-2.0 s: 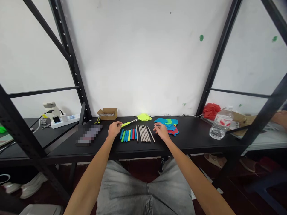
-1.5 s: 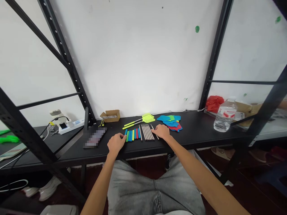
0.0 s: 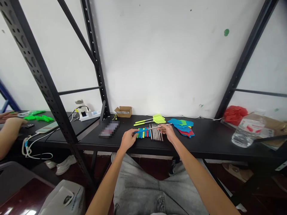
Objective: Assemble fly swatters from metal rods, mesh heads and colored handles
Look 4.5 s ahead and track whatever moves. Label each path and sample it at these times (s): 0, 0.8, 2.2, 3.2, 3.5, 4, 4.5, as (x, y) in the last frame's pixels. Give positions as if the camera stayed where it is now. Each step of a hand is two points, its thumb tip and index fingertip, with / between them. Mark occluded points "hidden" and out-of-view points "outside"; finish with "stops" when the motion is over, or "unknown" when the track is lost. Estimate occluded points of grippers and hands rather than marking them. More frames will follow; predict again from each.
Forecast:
metal rod: (161, 127) (159, 127) (153, 127) (152, 127) (151, 127) (149, 131) (151, 131)
right hand: (161, 124)/(158, 127) (161, 124)/(158, 127) (161, 124)/(161, 125) (159, 126)/(158, 126) (158, 126)/(158, 126) (156, 129)/(156, 130) (156, 128)/(156, 130)

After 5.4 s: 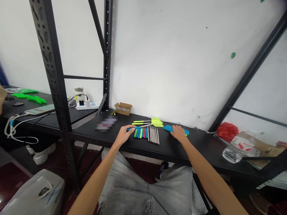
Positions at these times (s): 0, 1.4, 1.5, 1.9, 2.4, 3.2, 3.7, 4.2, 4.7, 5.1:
blue handle: (131, 128) (134, 130) (134, 131) (135, 131) (138, 132) (135, 123) (140, 123) (137, 126) stops
metal rod: (143, 126) (149, 130) (148, 130) (150, 129) (150, 129) (143, 118) (149, 122) (149, 124) stops
blue mesh head: (170, 128) (164, 126) (164, 126) (165, 125) (164, 126) (152, 110) (156, 121) (158, 124) stops
green handle: (135, 133) (135, 133) (135, 133) (135, 133) (135, 133) (135, 133) (135, 133) (138, 130) (137, 125) (147, 132)
metal rod: hidden hidden hidden hidden hidden hidden (158, 136) (158, 136) (164, 131) (163, 130)
left hand: (135, 128)/(137, 128) (138, 131)/(139, 131) (137, 131)/(139, 131) (138, 131)/(140, 131) (138, 131)/(139, 132) (133, 124)/(133, 125) (138, 123)/(140, 124) (137, 132)/(133, 134) (135, 129)/(134, 130) (144, 134)/(146, 133)
right hand: (173, 132)/(173, 129) (164, 129)/(165, 130) (164, 129)/(165, 130) (164, 128)/(166, 131) (163, 129)/(161, 130) (160, 130)/(156, 134) (161, 129)/(157, 133) (159, 134)/(159, 137) (165, 130)/(164, 134) (167, 130)/(165, 132)

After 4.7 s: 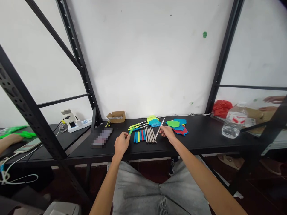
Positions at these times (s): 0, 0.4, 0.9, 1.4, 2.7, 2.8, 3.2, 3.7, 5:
green handle: (131, 131) (142, 136) (144, 137) (143, 135) (141, 135) (141, 134) (140, 134) (139, 135) (137, 135)
metal rod: (160, 128) (158, 128) (158, 130) (154, 128) (150, 127) (150, 127) (149, 125) (149, 126) (146, 125)
green mesh head: (173, 124) (173, 124) (173, 124) (173, 124) (162, 116) (161, 115) (162, 115) (160, 114) (153, 113)
left hand: (131, 136)/(130, 137) (140, 138)/(142, 136) (140, 139)/(143, 138) (139, 137)/(141, 136) (137, 137)/(140, 136) (136, 137)/(140, 137) (135, 136)/(138, 143) (136, 136)/(138, 144) (135, 136)/(136, 141)
right hand: (160, 127)/(160, 131) (162, 126)/(161, 129) (160, 128)/(159, 131) (151, 131)/(150, 132) (159, 118)/(159, 117) (159, 118)/(158, 117) (159, 116)/(159, 116) (160, 115)/(158, 116) (152, 118)/(152, 119)

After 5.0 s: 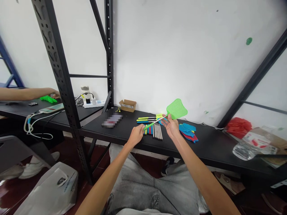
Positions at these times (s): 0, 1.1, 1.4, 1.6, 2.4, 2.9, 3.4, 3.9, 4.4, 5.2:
green handle: (148, 126) (146, 120) (147, 123) (147, 123) (147, 123) (147, 123) (147, 123) (147, 123) (147, 123) hidden
green mesh head: (177, 109) (165, 117) stops
blue handle: hidden (142, 129) (142, 128) (142, 128) (140, 127) (144, 129) (149, 130) (149, 130) (151, 133) (143, 124)
metal rod: hidden (162, 131) (161, 130) (163, 131) (171, 128) (167, 127) (166, 128) (166, 128) (163, 131) (151, 114)
left hand: (145, 126)/(145, 132) (140, 120)/(141, 120) (145, 128)/(141, 129) (144, 129)/(141, 127) (142, 129)/(141, 128) (144, 126)/(145, 123) (147, 129)/(150, 128) (146, 130)/(149, 129) (149, 132)/(153, 131) (142, 124)/(145, 122)
right hand: (166, 114)/(166, 115) (163, 131)/(163, 130) (161, 133)/(162, 134) (162, 131)/(162, 135) (170, 126)/(166, 128) (170, 126)/(168, 128) (168, 126)/(167, 128) (168, 126)/(166, 130) (162, 131)/(159, 132) (182, 131)/(181, 131)

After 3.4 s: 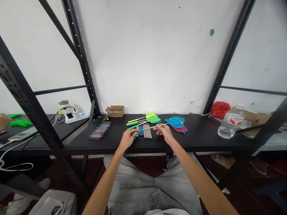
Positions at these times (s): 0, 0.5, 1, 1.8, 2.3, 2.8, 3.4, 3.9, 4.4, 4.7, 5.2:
blue handle: (139, 133) (139, 132) (142, 135) (132, 128) (133, 129) (133, 129) (132, 129) (132, 130) (131, 125) (135, 124) (130, 126)
metal rod: (155, 127) (155, 127) (152, 130) (138, 117) (139, 118) (139, 121) (139, 121) (137, 122) (138, 118) (140, 121) (139, 121)
blue mesh head: (172, 121) (172, 121) (172, 121) (169, 123) (161, 106) (152, 105) (152, 105) (148, 106) (148, 109) (149, 118) (149, 118)
left hand: (137, 132)/(140, 131) (136, 133)/(140, 132) (139, 135)/(143, 133) (131, 129)/(134, 125) (131, 129)/(135, 126) (134, 128)/(136, 128) (133, 128)/(135, 130) (132, 128)/(135, 131) (131, 127)/(134, 123) (132, 125)/(135, 123) (134, 135)/(131, 137)
right hand: (157, 124)/(156, 126) (156, 125)/(156, 128) (151, 131)/(149, 132) (172, 126)/(171, 126) (164, 111)/(164, 111) (148, 110)/(150, 111) (148, 110)/(150, 110) (143, 113)/(146, 113) (154, 126)/(155, 127) (154, 128)/(154, 130) (149, 134)/(153, 136)

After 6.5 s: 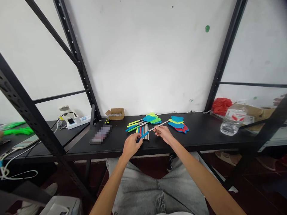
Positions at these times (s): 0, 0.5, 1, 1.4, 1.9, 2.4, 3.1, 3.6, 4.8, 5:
blue handle: (145, 134) (145, 135) (146, 134) (145, 135) (138, 137) (138, 136) (138, 137) (137, 137) (136, 134) (133, 126)
metal rod: (159, 125) (158, 126) (157, 126) (155, 127) (147, 129) (147, 129) (148, 128) (146, 128) (144, 127) (140, 120)
blue mesh head: (178, 119) (178, 119) (178, 119) (178, 119) (178, 119) (164, 117) (160, 115) (160, 115) (155, 117) (149, 112)
left hand: (141, 139)/(142, 137) (141, 139)/(141, 137) (141, 138)/(143, 138) (141, 139)/(143, 137) (141, 136)/(143, 135) (141, 137)/(143, 135) (141, 137)/(143, 135) (140, 137)/(142, 134) (137, 135)/(138, 131) (132, 129)/(134, 126)
right hand: (154, 126)/(155, 130) (154, 127)/(154, 130) (153, 129)/(150, 129) (155, 126)/(152, 131) (171, 127)/(172, 124) (169, 116)/(170, 116) (161, 121)/(164, 121) (158, 121)/(161, 121) (157, 129)/(157, 129) (156, 131)/(156, 131)

